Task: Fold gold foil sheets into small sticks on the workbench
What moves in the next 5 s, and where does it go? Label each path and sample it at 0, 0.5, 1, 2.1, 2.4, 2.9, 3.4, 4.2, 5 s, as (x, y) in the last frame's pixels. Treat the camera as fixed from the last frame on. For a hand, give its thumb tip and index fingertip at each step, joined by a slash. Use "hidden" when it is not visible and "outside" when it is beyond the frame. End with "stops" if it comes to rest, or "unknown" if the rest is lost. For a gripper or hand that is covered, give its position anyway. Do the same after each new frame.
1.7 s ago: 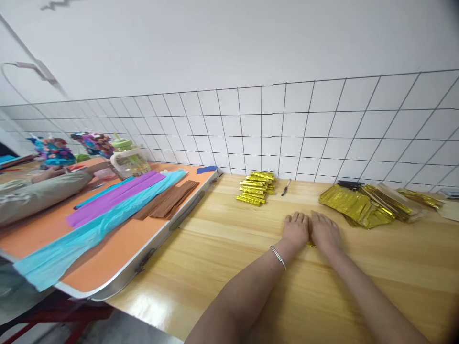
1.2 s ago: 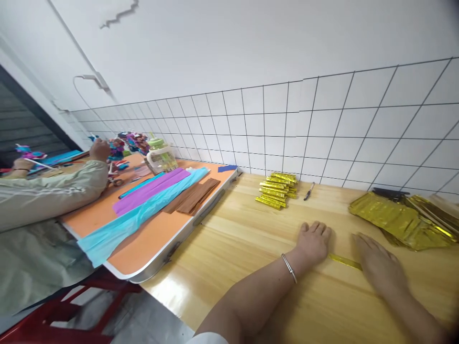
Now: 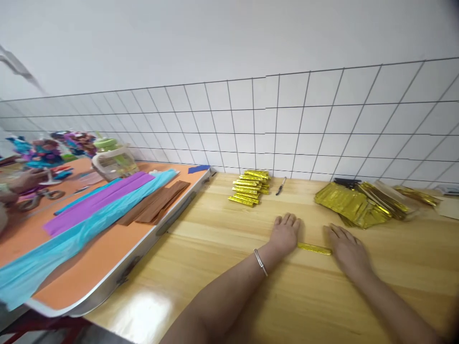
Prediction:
folded gold foil strip: (314, 248) (296, 249) (289, 248) (314, 204) (312, 207) (309, 207) (312, 209) (308, 209) (308, 210)
left hand: (296, 231)/(301, 221) (284, 235)/(293, 228) (276, 234)/(284, 226) (311, 216)/(310, 218) (308, 216)/(307, 206) (303, 215)/(306, 206) (308, 217)/(310, 214) (303, 217)/(307, 214) (301, 216)/(305, 215)
right hand: (339, 243)/(327, 228) (328, 254)/(323, 253) (306, 252)/(302, 252) (316, 204)/(323, 191) (318, 206)/(321, 194) (315, 208)/(319, 195) (317, 207)/(320, 195) (313, 211)/(316, 197) (312, 211)/(315, 198)

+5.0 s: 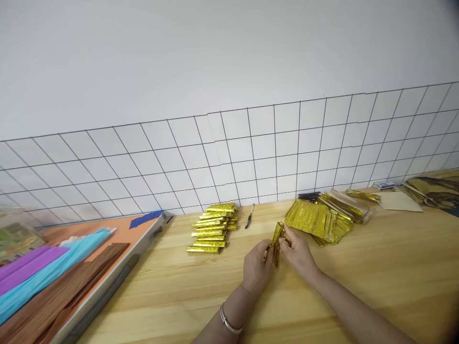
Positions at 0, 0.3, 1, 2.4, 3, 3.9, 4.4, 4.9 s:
folded gold foil strip: (276, 239) (276, 239) (276, 240) (273, 246) (270, 244) (263, 264) (259, 265) (270, 227)
left hand: (271, 249)/(275, 246) (269, 249)/(274, 246) (269, 249)/(273, 247) (266, 240)/(267, 233) (264, 238)/(264, 240) (265, 237)/(266, 239) (267, 240)/(268, 236) (251, 228)/(253, 226)
right hand: (281, 240)/(281, 222) (280, 240)/(280, 223) (282, 241)/(283, 220) (278, 243)/(275, 223) (277, 245)/(270, 229) (272, 246)/(270, 238) (270, 250)/(269, 245) (286, 228)/(289, 228)

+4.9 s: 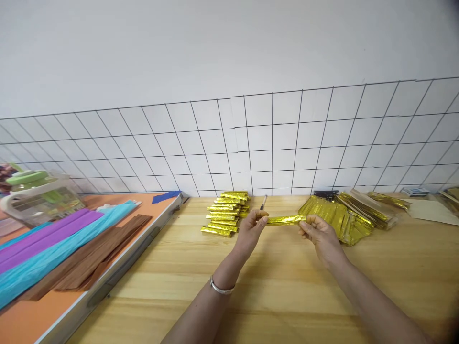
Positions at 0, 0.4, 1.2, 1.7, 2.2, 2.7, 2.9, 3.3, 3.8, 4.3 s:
folded gold foil strip: (285, 220) (283, 219) (277, 223) (274, 224) (290, 243) (291, 243) (290, 242) (286, 233) (288, 252) (287, 253)
left hand: (267, 218)/(268, 217) (269, 220)/(261, 214) (267, 219)/(258, 214) (268, 219)/(261, 215) (287, 239)/(284, 234) (288, 240)/(283, 233) (289, 240)/(282, 232) (290, 240)/(283, 236) (285, 241)/(280, 240) (284, 240)/(280, 236)
right hand: (303, 223)/(305, 223) (304, 224)/(306, 224) (292, 234)/(295, 238) (296, 228)/(297, 226) (293, 234)/(283, 226) (293, 236)/(282, 228) (293, 236)/(282, 228) (294, 237)/(285, 231) (290, 241)/(286, 241) (289, 242)/(289, 242)

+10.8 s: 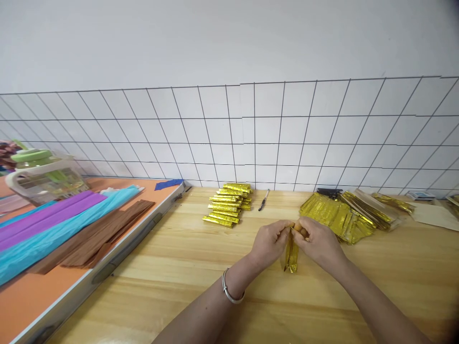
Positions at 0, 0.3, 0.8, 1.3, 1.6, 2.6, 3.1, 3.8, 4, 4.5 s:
folded gold foil strip: (290, 251) (293, 254) (299, 256) (290, 227) (289, 226) (289, 224) (290, 211) (293, 212) (294, 211) (298, 208)
left hand: (289, 230)/(298, 228) (292, 229)/(296, 226) (291, 237)/(289, 236) (281, 222)/(280, 224) (285, 227)/(287, 229) (283, 223)/(284, 232) (272, 215)/(274, 215) (273, 217)/(276, 219) (274, 216)/(276, 220) (278, 216)/(280, 224)
right hand: (299, 233)/(301, 236) (298, 231)/(300, 234) (293, 233)/(295, 237) (288, 238)/(286, 219) (292, 234)/(287, 221) (292, 231)/(290, 213) (318, 217)/(324, 211) (322, 219)/(322, 217) (323, 219)/(322, 220) (325, 214)/(323, 211)

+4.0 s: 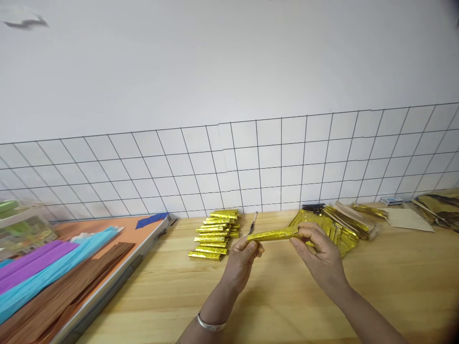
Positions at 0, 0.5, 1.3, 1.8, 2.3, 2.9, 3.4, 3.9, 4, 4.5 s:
right hand: (297, 240)/(297, 241) (300, 234)/(299, 231) (297, 234)/(297, 233) (296, 235)/(296, 236) (295, 236)/(294, 240) (299, 232)/(294, 235) (287, 242)/(292, 228) (283, 245)/(280, 237) stops

